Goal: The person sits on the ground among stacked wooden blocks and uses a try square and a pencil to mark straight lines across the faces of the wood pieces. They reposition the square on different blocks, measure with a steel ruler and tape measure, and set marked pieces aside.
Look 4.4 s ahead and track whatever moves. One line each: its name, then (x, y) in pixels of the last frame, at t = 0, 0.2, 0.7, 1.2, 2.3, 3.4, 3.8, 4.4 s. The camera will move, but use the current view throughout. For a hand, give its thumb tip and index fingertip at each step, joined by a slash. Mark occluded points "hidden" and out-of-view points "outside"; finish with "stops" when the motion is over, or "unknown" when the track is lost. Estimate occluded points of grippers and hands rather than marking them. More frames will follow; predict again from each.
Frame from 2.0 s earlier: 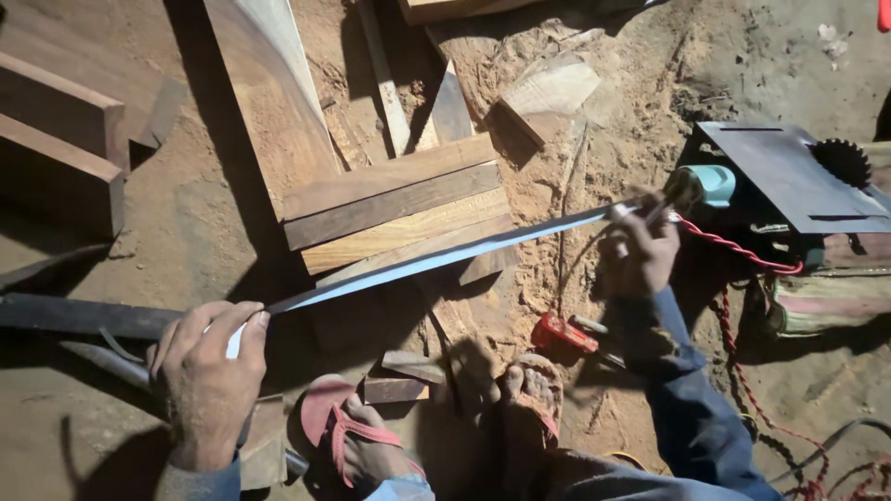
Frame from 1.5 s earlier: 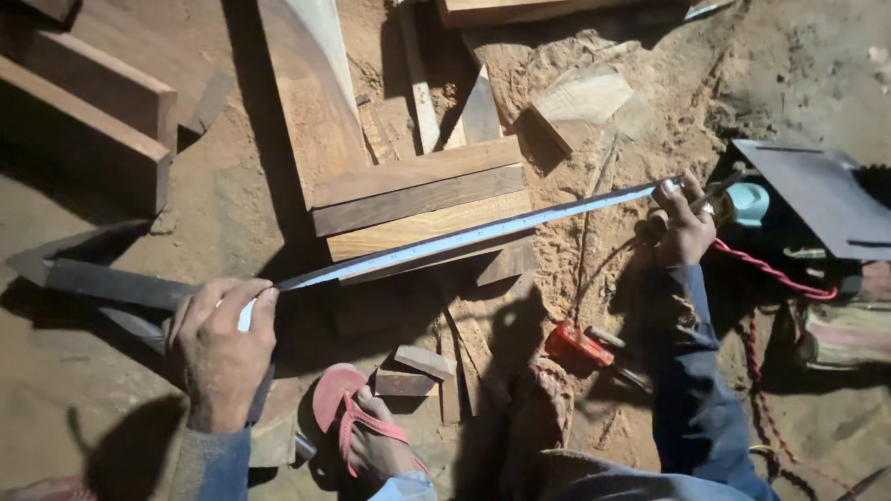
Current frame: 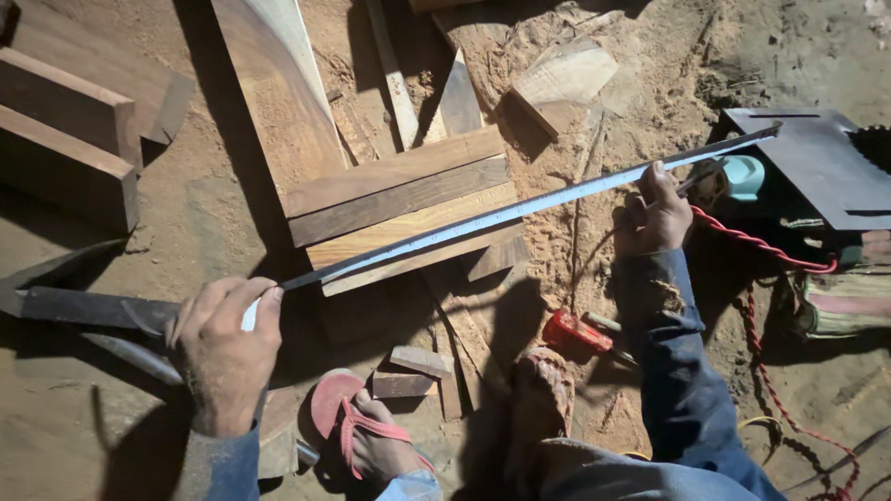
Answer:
white tape measure: (251, 315) (254, 316) (247, 325) (245, 329) (193, 345) (228, 322) (283, 285) (310, 272)
dark marking pen: (696, 178) (694, 177) (645, 189) (594, 202) (565, 209) (563, 186) (543, 203) (538, 204)
left hand: (274, 293)/(265, 287) (277, 293)/(267, 287) (269, 300)/(261, 297) (269, 308)/(259, 301) (223, 321)/(210, 322) (255, 301)/(244, 299) (302, 277)/(274, 285) (318, 266)/(304, 271)
right hand: (662, 153)/(660, 163) (661, 155)/(655, 170) (602, 184)/(602, 193) (554, 202)/(555, 214) (523, 212)/(524, 219) (518, 213)/(516, 222) (505, 203)/(507, 212) (504, 208)/(508, 217)

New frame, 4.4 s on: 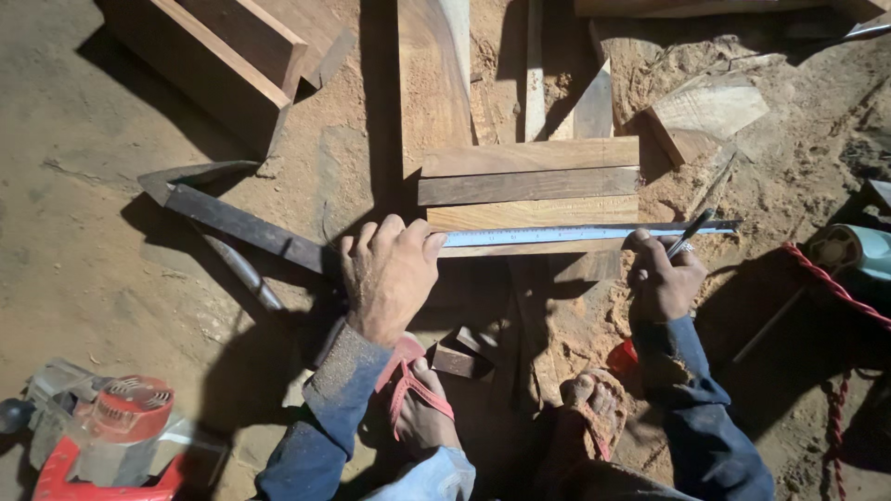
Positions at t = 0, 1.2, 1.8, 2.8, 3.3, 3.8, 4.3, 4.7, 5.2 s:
white tape measure: (425, 242) (428, 242) (426, 236) (428, 235) (427, 233) (428, 234) (426, 243) (428, 246) (365, 188)
dark marking pen: (689, 234) (559, 251) (543, 257) (542, 257) (542, 256) (645, 263) (729, 275) (698, 250) (744, 207)
left hand: (442, 237)/(425, 238) (445, 237)/(429, 238) (442, 230)/(426, 232) (442, 229)/(427, 229) (442, 227)/(429, 227) (441, 228)/(427, 232) (437, 236)/(422, 243) (443, 245)/(425, 250) (395, 172)/(382, 170)
right hand: (647, 228)/(644, 239) (522, 244)/(525, 238) (507, 254)/(505, 243) (496, 252)/(499, 241) (497, 249)/(503, 240) (577, 224)/(572, 216) (750, 219)/(712, 228) (679, 209)/(678, 211) (710, 141)/(702, 151)

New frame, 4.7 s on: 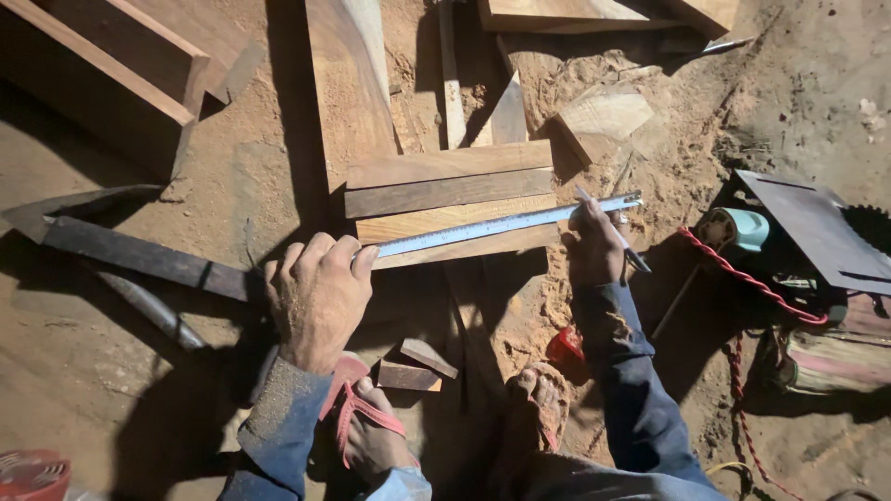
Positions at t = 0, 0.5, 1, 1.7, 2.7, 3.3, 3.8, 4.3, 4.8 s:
white tape measure: (358, 255) (279, 196) (290, 173) (288, 166) (281, 162) (305, 159) (321, 152) stops
dark marking pen: (615, 234) (649, 189) (633, 170) (604, 163) (596, 163) (597, 164) (594, 160) (630, 196) (612, 166)
left hand: (373, 251)/(355, 258) (313, 176)/(298, 175) (321, 163)/(305, 161) (319, 158)/(304, 154) (311, 156)/(296, 152) (340, 147)/(323, 145) stops
right hand: (595, 197)/(594, 199) (614, 130)/(608, 141) (601, 125)/(593, 131) (565, 137)/(565, 138) (553, 141)/(551, 143) (554, 141)/(555, 140) (555, 137)/(551, 140) (634, 159)/(605, 154) (584, 143)/(574, 127)

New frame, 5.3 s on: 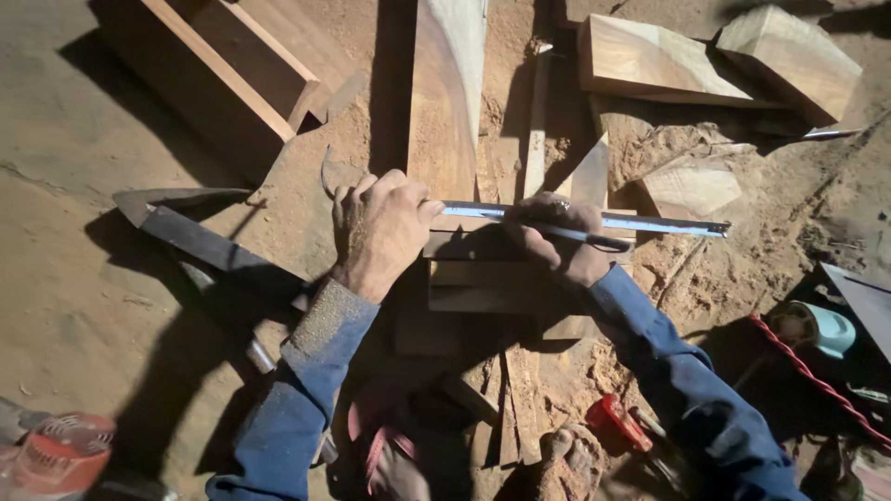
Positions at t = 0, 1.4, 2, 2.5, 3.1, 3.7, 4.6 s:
white tape measure: (425, 207) (424, 208) (426, 208) (424, 208) (423, 209) (404, 211) (367, 283)
dark marking pen: (568, 234) (558, 232) (560, 232) (557, 237) (556, 237) (641, 272) (480, 398)
left hand: (440, 207)/(424, 207) (439, 206)/(425, 205) (440, 204)/(427, 205) (437, 206)/(423, 207) (438, 208)/(423, 208) (432, 204)/(421, 203) (496, 424)/(494, 404)
right hand: (520, 230)/(515, 215) (513, 227)/(509, 219) (510, 230)/(509, 220) (507, 240)/(503, 225) (513, 236)/(506, 224) (587, 256)/(573, 245) (481, 431)/(486, 418)

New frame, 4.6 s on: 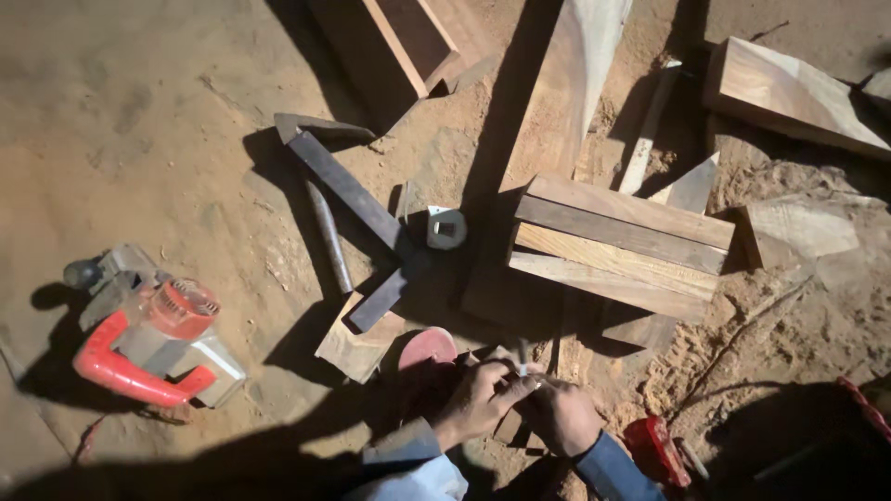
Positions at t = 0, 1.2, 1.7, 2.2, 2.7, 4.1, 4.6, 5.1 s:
dark marking pen: (523, 362) hidden (489, 315) (502, 264) (508, 256) (473, 268) (503, 287) (507, 278)
steel try square: (369, 209) (558, 327) (559, 214) (560, 194) (560, 188) (594, 187) (590, 185) (587, 181)
left hand: (536, 383)/(538, 367) (549, 415)/(559, 369) (531, 327)/(516, 331) (521, 269)/(519, 253) (528, 259)/(524, 237) (499, 263)/(495, 242) (540, 294)/(531, 282) (546, 291)/(539, 280)
right hand: (515, 397)/(522, 388) (524, 417)/(536, 357) (596, 362)/(579, 331) (585, 333)/(583, 299) (582, 320)/(581, 287) (609, 303)/(611, 284) (603, 300)/(605, 284) (599, 302)/(605, 281)

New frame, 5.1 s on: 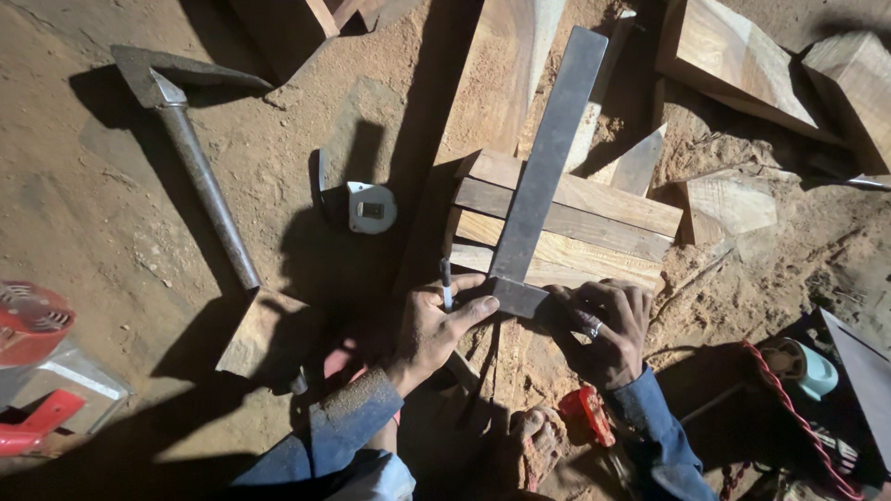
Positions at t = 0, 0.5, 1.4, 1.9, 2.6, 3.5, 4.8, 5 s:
dark marking pen: (447, 285) (448, 284) (448, 279) (450, 279) (447, 277) (459, 274) (472, 267) (470, 260)
steel try square: (540, 178) (539, 177) (538, 175) (541, 173) (536, 169) (538, 168) (535, 156) (535, 145)
left hand: (492, 303)/(482, 283) (492, 302)/(484, 283) (493, 300)/(483, 282) (494, 299)/(485, 282) (490, 297)/(481, 281) (499, 294)/(478, 311) (498, 279)/(469, 315) (498, 270)/(490, 299)
right hand: (548, 311)/(556, 292) (543, 309)/(556, 297) (546, 304)/(552, 289) (548, 305)/(556, 287) (541, 296)/(549, 285) (539, 301)/(550, 284) (523, 244)/(536, 145) (516, 246)/(532, 150)

